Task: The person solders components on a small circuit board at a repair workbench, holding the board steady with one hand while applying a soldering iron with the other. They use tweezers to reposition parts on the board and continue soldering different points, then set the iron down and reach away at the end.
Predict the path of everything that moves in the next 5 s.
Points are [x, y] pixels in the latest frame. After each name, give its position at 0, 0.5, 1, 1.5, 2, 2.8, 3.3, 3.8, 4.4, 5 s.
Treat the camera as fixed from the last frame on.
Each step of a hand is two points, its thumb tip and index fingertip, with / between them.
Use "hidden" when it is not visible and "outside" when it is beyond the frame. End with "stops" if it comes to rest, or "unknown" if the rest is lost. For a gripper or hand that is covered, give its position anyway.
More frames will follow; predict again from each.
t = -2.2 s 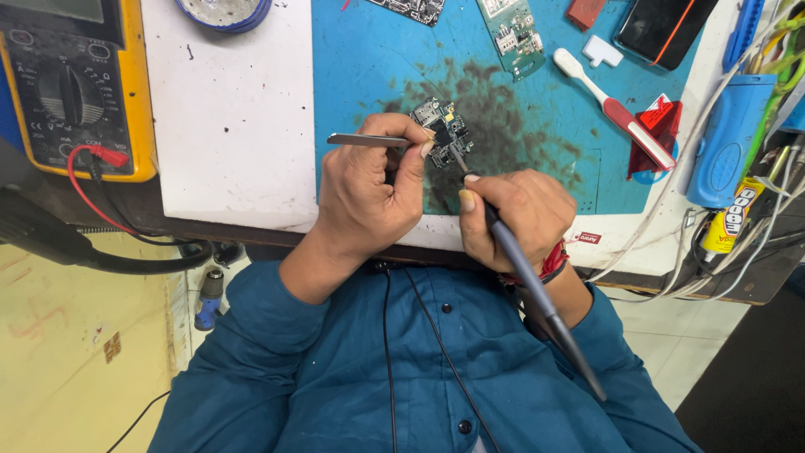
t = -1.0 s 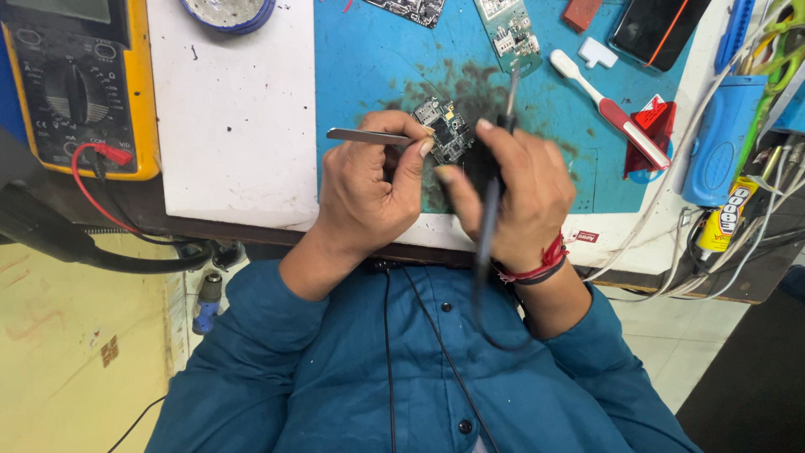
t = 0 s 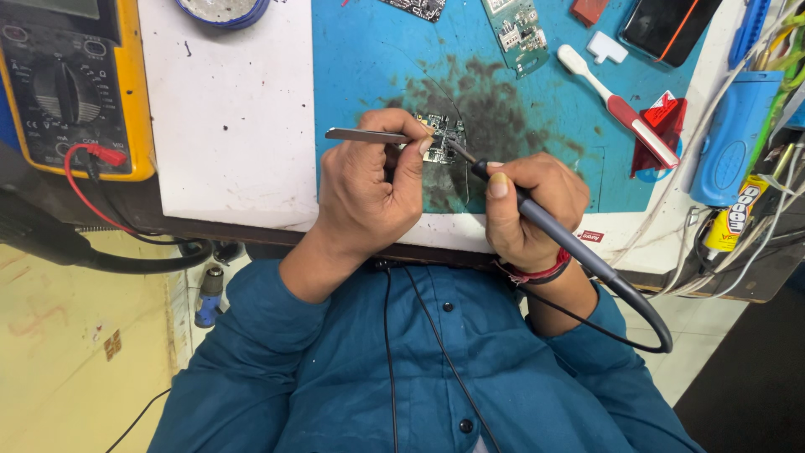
grey soldering iron: [538, 216] [546, 212] [556, 189] stops
right hand: [495, 171]/[505, 176] [498, 164]/[502, 171] [513, 150]/[509, 161] [516, 151]/[511, 157] [513, 150]/[509, 157] stops

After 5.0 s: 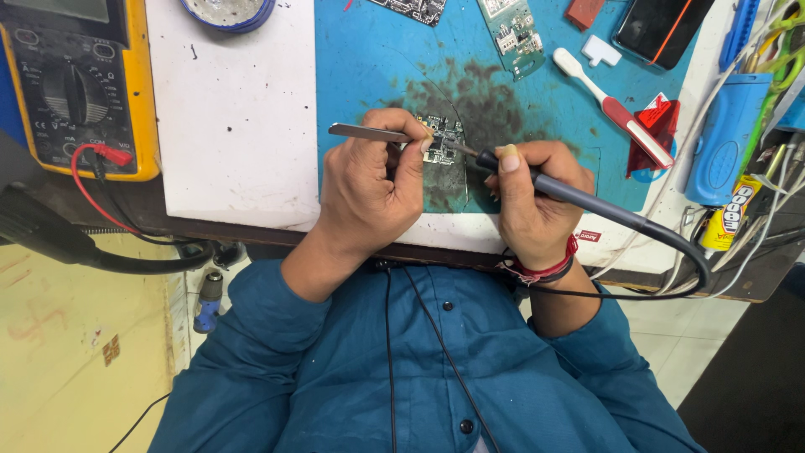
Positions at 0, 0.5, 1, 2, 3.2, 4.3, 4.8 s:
grey soldering iron: [553, 187] [553, 188] [553, 189] [554, 189] [530, 230] [517, 229] [504, 237]
metal tweezers: [371, 133] [371, 134] [372, 134] [371, 135] [373, 108] [361, 137] [364, 137]
left hand: [425, 137]/[415, 131] [423, 137]/[415, 131] [425, 138]/[415, 132] [424, 137]/[416, 131] [424, 117]/[416, 112] [413, 139]/[407, 132] [415, 139]/[410, 135]
right hand: [508, 151]/[506, 160] [510, 152]/[507, 159] [509, 151]/[508, 160] [508, 152]/[506, 159] [504, 178]/[515, 169] [471, 183]/[480, 174] [458, 189]/[468, 179]

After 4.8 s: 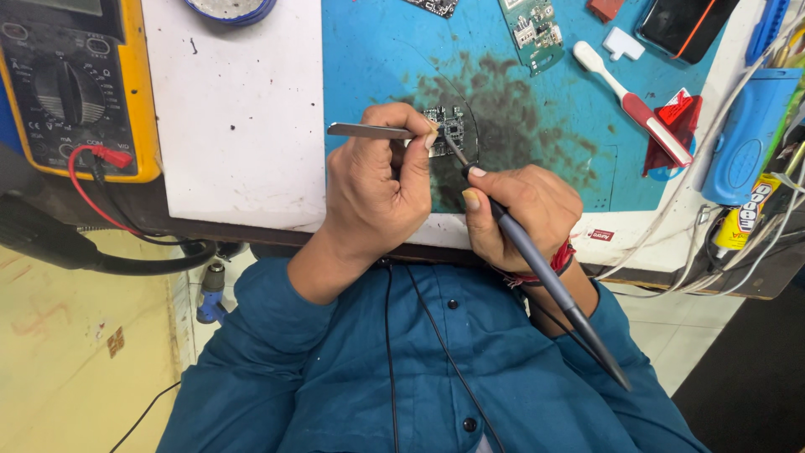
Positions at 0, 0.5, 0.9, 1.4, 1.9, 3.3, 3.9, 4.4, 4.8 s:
grey soldering iron: [516, 234] [498, 245] [506, 241] [508, 237] [547, 222] [544, 197] [542, 201] [551, 206] [532, 215]
metal tweezers: [371, 131] [371, 129] [370, 129] [370, 126] [368, 120] outside [65, 4] [290, 101] [357, 131]
small dark circuit board: [440, 131] [440, 131] [439, 131] [439, 129] [438, 127] [421, 123] [421, 123] [421, 123] [433, 130]
left hand: [424, 133]/[419, 129] [424, 132]/[418, 125] [424, 131]/[419, 127] [423, 130]/[418, 124] [421, 124]/[416, 117] outside outside/[140, 17] [374, 95]/[359, 92] [419, 128]/[408, 121]
right hand: [468, 184]/[479, 175] [458, 190]/[468, 175] [468, 191]/[477, 180] [468, 189]/[474, 178] [506, 169]/[519, 157] [500, 144]/[510, 134] [494, 148]/[507, 136] [494, 157]/[512, 141] [484, 168]/[492, 160]

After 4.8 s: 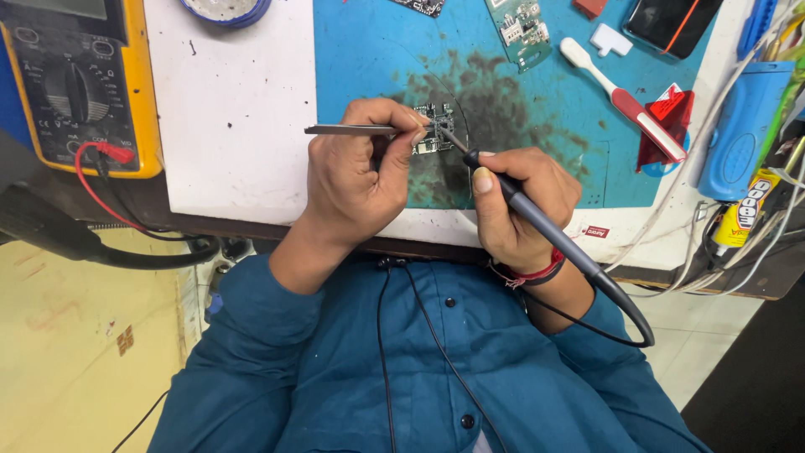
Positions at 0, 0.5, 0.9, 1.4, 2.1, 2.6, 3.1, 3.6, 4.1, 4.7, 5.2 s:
grey soldering iron: [530, 211] [527, 213] [525, 213] [526, 214] [523, 215] [523, 216] [530, 219] [515, 229] [507, 231] [510, 230] [519, 220]
right hand: [482, 165]/[490, 158] [477, 168]/[487, 163] [477, 166]/[486, 162] [477, 167]/[486, 166] [477, 168]/[485, 166] [478, 168]/[484, 168] [481, 169]/[488, 169] [472, 184]/[484, 176] [465, 183]/[476, 177] [467, 180]/[478, 179] [472, 172]/[481, 172]

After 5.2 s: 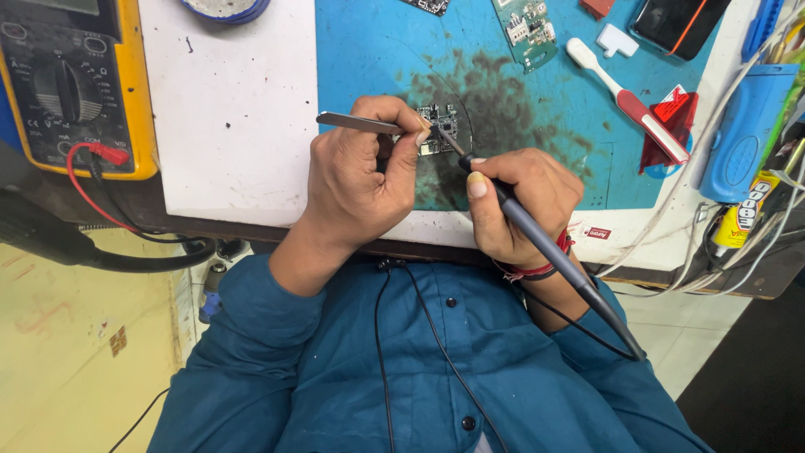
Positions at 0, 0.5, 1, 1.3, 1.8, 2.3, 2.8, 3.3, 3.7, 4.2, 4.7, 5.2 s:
grey soldering iron: [522, 219] [532, 210] [523, 215] [521, 217] [521, 217] [522, 215] [539, 204] stops
right hand: [475, 170]/[484, 170] [483, 163]/[507, 151] [473, 164]/[487, 165] [474, 166]/[487, 167] [473, 165]/[486, 169] [473, 165]/[487, 166] [487, 153]/[513, 140] [486, 157]/[500, 157] [484, 157]/[498, 157] [483, 156]/[497, 158] [483, 156]/[498, 161] [485, 158]/[496, 165]

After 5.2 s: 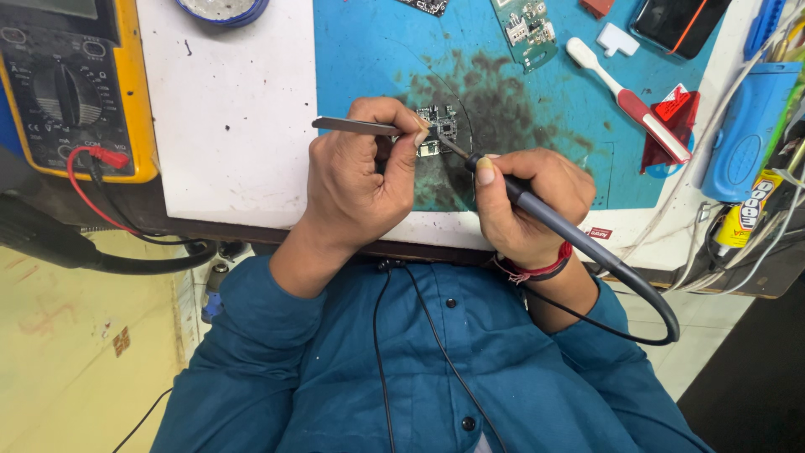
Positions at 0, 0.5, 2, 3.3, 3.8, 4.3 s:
right hand: [485, 159]/[496, 166] [484, 160]/[496, 167] [485, 151]/[516, 139] [485, 165]/[492, 163] [484, 169]/[491, 168] [478, 171]/[486, 166]

